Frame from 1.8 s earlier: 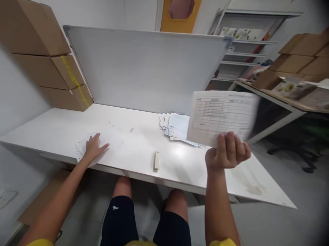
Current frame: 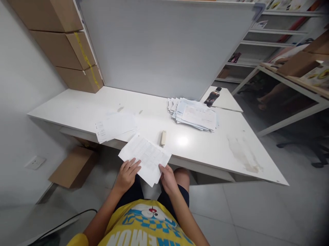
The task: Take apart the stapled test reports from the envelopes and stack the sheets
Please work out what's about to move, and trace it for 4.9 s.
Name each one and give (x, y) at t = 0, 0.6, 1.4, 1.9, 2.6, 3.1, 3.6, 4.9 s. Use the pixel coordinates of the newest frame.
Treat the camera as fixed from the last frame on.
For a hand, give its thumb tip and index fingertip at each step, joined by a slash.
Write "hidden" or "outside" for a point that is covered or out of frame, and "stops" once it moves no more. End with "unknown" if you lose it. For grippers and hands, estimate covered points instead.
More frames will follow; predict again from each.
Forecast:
printed report sheets: (145, 158) (156, 166) (165, 163) (176, 161) (179, 161) (182, 162) stops
left hand: (136, 171)/(139, 168) (142, 164)/(141, 162) (147, 161)/(146, 157) (160, 163)/(158, 159) (165, 162)/(165, 161) stops
right hand: (159, 164)/(158, 159) (173, 164)/(169, 160) (183, 164)/(180, 160) (194, 161)/(198, 152) (198, 158)/(198, 149) (169, 149)/(161, 141) (170, 149)/(161, 143) (168, 149)/(160, 145)

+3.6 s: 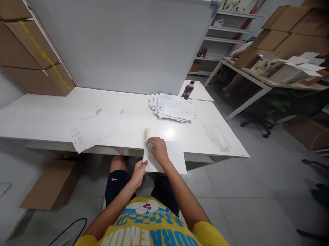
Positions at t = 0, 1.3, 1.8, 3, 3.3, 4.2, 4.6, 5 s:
printed report sheets: (166, 158) (167, 158) (161, 162) (175, 109) stops
plain white paper sheets: hidden hidden hidden (104, 135) (108, 139) (133, 179) (140, 172) (142, 165)
left hand: (149, 160)/(151, 160) (150, 162)/(152, 162) (145, 167)/(146, 164) (106, 150)/(103, 140) (95, 154)/(103, 145) (115, 184)/(115, 188) (124, 173)/(124, 167) (129, 169)/(129, 168)
right hand: (155, 147)/(146, 143) (153, 148)/(145, 145) (151, 162)/(143, 151) (167, 116)/(169, 111) (170, 136)/(170, 132) (138, 170)/(134, 164) (151, 166)/(150, 159) (163, 166)/(161, 159)

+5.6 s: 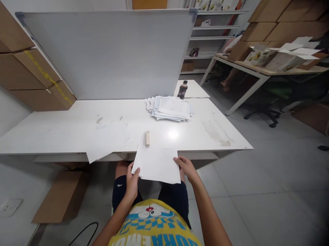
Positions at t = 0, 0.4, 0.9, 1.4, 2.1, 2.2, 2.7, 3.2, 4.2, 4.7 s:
plain white paper sheets: (157, 164) (160, 162) (163, 160) (165, 161) (166, 160) (166, 160) (154, 160) (173, 125) (172, 108) (172, 108)
left hand: (140, 167)/(136, 162) (144, 168)/(138, 158) (146, 164)/(142, 157) (147, 165)/(143, 158) (147, 163)/(145, 157) (148, 163)/(148, 159) (141, 163)/(141, 161) (112, 159)/(117, 158) (100, 154)/(101, 160) unknown
right hand: (174, 158)/(177, 163) (177, 154)/(177, 158) (180, 148)/(180, 150) (152, 150)/(144, 144) (153, 155)/(144, 148) (153, 157)/(144, 148) (145, 173)/(143, 155) (189, 128)/(185, 122) (184, 160)/(181, 155) (187, 157)/(182, 154)

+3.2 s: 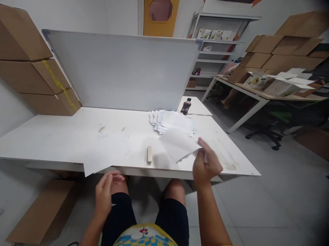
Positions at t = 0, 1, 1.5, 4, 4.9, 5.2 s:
plain white paper sheets: (180, 144) (178, 123) stops
report sheets with printed table: (103, 155) (104, 155) hidden (104, 178) (150, 192) (157, 187)
left hand: (112, 175)/(117, 173) (99, 167)/(99, 173) unknown
right hand: (197, 150)/(193, 143) (190, 183)/(186, 176) (192, 179)/(187, 175) (114, 233)/(101, 210) (168, 189)/(163, 184) (175, 185)/(173, 174)

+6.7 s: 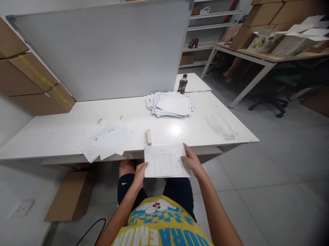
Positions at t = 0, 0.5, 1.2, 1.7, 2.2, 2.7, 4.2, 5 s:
report sheets with printed table: (166, 161) (165, 161) (165, 158) (165, 153) (170, 156) (169, 158) (143, 166) (165, 103)
blank white sheet: (113, 143) (113, 143) (113, 143) (113, 143) (113, 143) (113, 143) (113, 143) (118, 148)
left hand: (149, 162)/(151, 166) (143, 149)/(143, 156) (145, 146)/(145, 148) (147, 143)/(146, 145) (148, 143)/(146, 145) (146, 146)/(147, 149) (134, 159)/(130, 168) (123, 159)/(121, 148)
right hand: (182, 156)/(184, 144) (181, 155)/(181, 142) (182, 152)/(181, 140) (178, 145)/(177, 134) (153, 146)/(148, 143) (152, 159)/(150, 145) (141, 186)/(139, 170) (163, 111)/(162, 111)

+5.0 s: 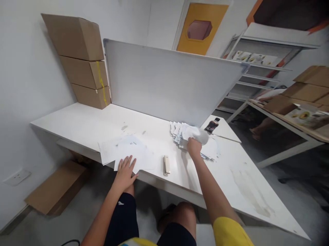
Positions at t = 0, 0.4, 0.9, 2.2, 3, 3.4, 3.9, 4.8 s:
report sheets with printed table: (195, 135) (195, 139) (200, 139) (206, 141) stops
blank white sheet: (135, 158) (139, 163) (141, 160) (143, 151) (142, 154) (160, 179) (197, 202) (213, 203)
light blue printed envelope: hidden (132, 143) (132, 143) (132, 143) (132, 143) (132, 143) (139, 145) (141, 147)
left hand: (135, 171)/(137, 160) (137, 176)/(142, 165) (139, 171)/(143, 169) (145, 160)/(144, 152) (140, 157)/(137, 151) (153, 179)/(149, 176) (154, 161)/(150, 151) (150, 165)/(150, 156)
right hand: (190, 141)/(189, 141) (185, 148)/(187, 142) (194, 146)/(192, 141) (195, 156)/(198, 149) (188, 189)/(189, 177) (191, 206)/(174, 189) (215, 220)/(212, 215) (231, 230)/(232, 222)

